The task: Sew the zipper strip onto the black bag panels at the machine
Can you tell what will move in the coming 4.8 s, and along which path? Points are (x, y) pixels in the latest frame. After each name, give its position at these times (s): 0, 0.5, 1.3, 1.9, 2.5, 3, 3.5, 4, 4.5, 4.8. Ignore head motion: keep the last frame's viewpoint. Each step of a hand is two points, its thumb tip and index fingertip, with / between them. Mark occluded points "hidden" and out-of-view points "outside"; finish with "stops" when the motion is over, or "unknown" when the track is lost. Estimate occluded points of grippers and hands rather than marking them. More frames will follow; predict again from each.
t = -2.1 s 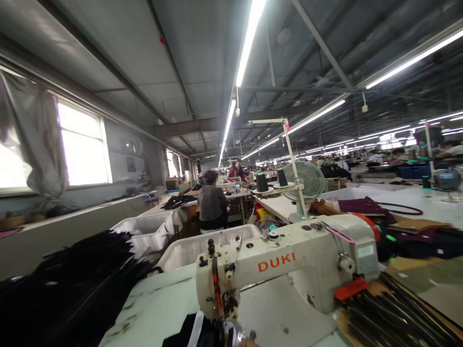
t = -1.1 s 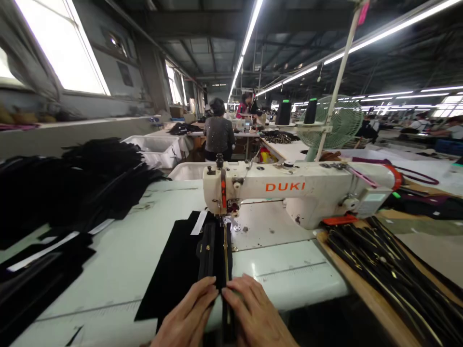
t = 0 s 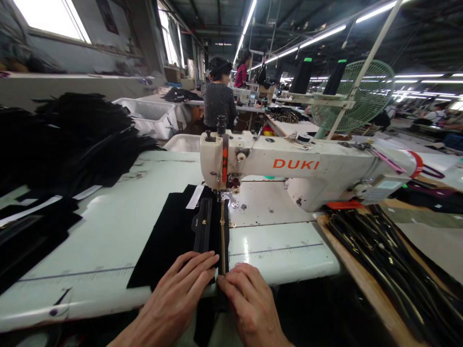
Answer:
black bag panels with gold zipper strip: (194, 241) (191, 242) (194, 224) (193, 219) (192, 215) (191, 216) (193, 215) (192, 212) (193, 202) (193, 198)
left hand: (199, 278)/(218, 272) (210, 288)/(221, 260) (209, 266)/(227, 244) (213, 254)/(227, 234) (214, 254)/(228, 236) (214, 256)/(229, 238) (216, 255)/(229, 239) (209, 261)/(226, 234) (208, 245)/(223, 217) (208, 242)/(221, 216)
right hand: (227, 287)/(216, 280) (226, 283)/(217, 284) (232, 216)/(216, 209) (229, 219)/(227, 206) (228, 209)/(227, 207) (229, 202)/(228, 204) (225, 196)/(227, 196) (229, 220)/(218, 216) (232, 219)/(217, 214) (232, 220)/(218, 217)

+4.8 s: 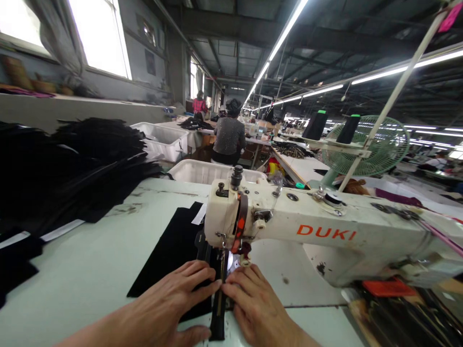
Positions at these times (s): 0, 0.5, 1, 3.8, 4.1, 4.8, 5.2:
black bag panels with gold zipper strip: (190, 255) (192, 244) (190, 239) (208, 313) (215, 305) (218, 307) (217, 301)
left hand: (200, 337)/(223, 288) (207, 319)/(224, 275) (210, 305)/(223, 267) unknown
right hand: (238, 298)/(219, 294) (234, 296)/(218, 282) (238, 289)/(221, 271) outside/(210, 314) outside/(210, 317) (227, 322)/(217, 286) (228, 317)/(215, 290)

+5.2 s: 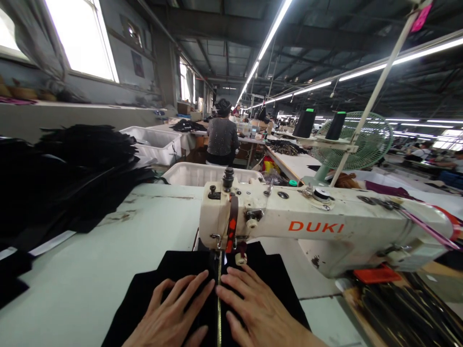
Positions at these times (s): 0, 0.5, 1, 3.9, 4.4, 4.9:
black bag panels with gold zipper strip: (216, 301) (211, 308) (209, 331) (215, 338) (221, 322) (220, 314)
left hand: (203, 319)/(214, 286) (197, 301)/(208, 276) (186, 276)/(171, 276) (197, 275)/(199, 270) (207, 267)/(212, 252) (213, 309)/(223, 281)

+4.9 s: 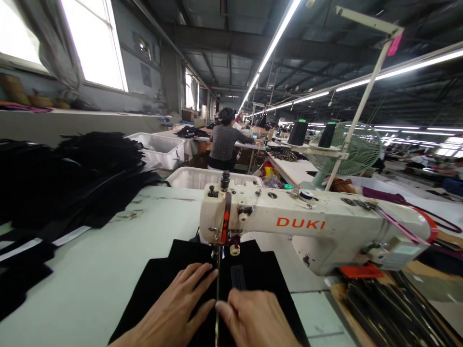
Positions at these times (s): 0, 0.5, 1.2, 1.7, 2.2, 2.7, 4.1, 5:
black bag panels with gold zipper strip: (216, 301) (215, 286) (216, 282) (215, 282) (216, 281) (216, 279) (212, 306) (211, 310)
left hand: (209, 297)/(219, 273) (202, 300)/(220, 268) (203, 308)/(215, 275) (204, 310)/(217, 274) (203, 302)/(217, 268) (204, 296)/(217, 262) outside/(191, 315) (165, 333)/(182, 314)

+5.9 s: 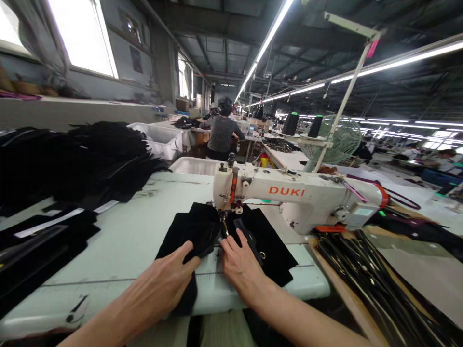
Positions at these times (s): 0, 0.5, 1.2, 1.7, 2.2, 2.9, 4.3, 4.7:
black bag panels with gold zipper strip: (223, 241) (222, 238) (225, 243) (223, 245) (223, 249) (225, 250) (223, 233) (223, 224)
left hand: (181, 267)/(196, 272) (192, 255)/(193, 259) (192, 267)/(207, 265) (181, 282)/(209, 270) (190, 281)/(216, 275) (206, 279)/(226, 276) unknown
right hand: (223, 258)/(222, 258) (232, 271)/(236, 265) (242, 260)/(242, 260) (241, 274)/(232, 268) (240, 278)/(224, 267) (231, 285)/(222, 268) (223, 244)/(220, 251) (223, 236)/(221, 238)

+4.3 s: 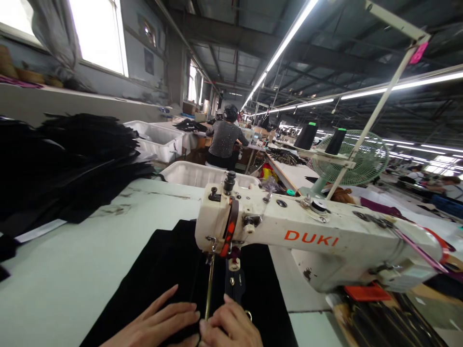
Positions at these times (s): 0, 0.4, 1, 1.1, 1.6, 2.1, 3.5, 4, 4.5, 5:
black bag panels with gold zipper strip: (208, 294) (210, 274) (210, 258) (210, 258) (208, 262) (208, 260) (206, 258) (205, 255) stops
right hand: (204, 323)/(199, 331) (207, 298)/(203, 303) (221, 277)/(220, 259) (221, 275)/(220, 260) (216, 273)/(207, 268) (215, 271)/(212, 269) (221, 277)/(208, 272) (215, 270)/(212, 271) (216, 269)/(208, 266) (216, 269)/(210, 266)

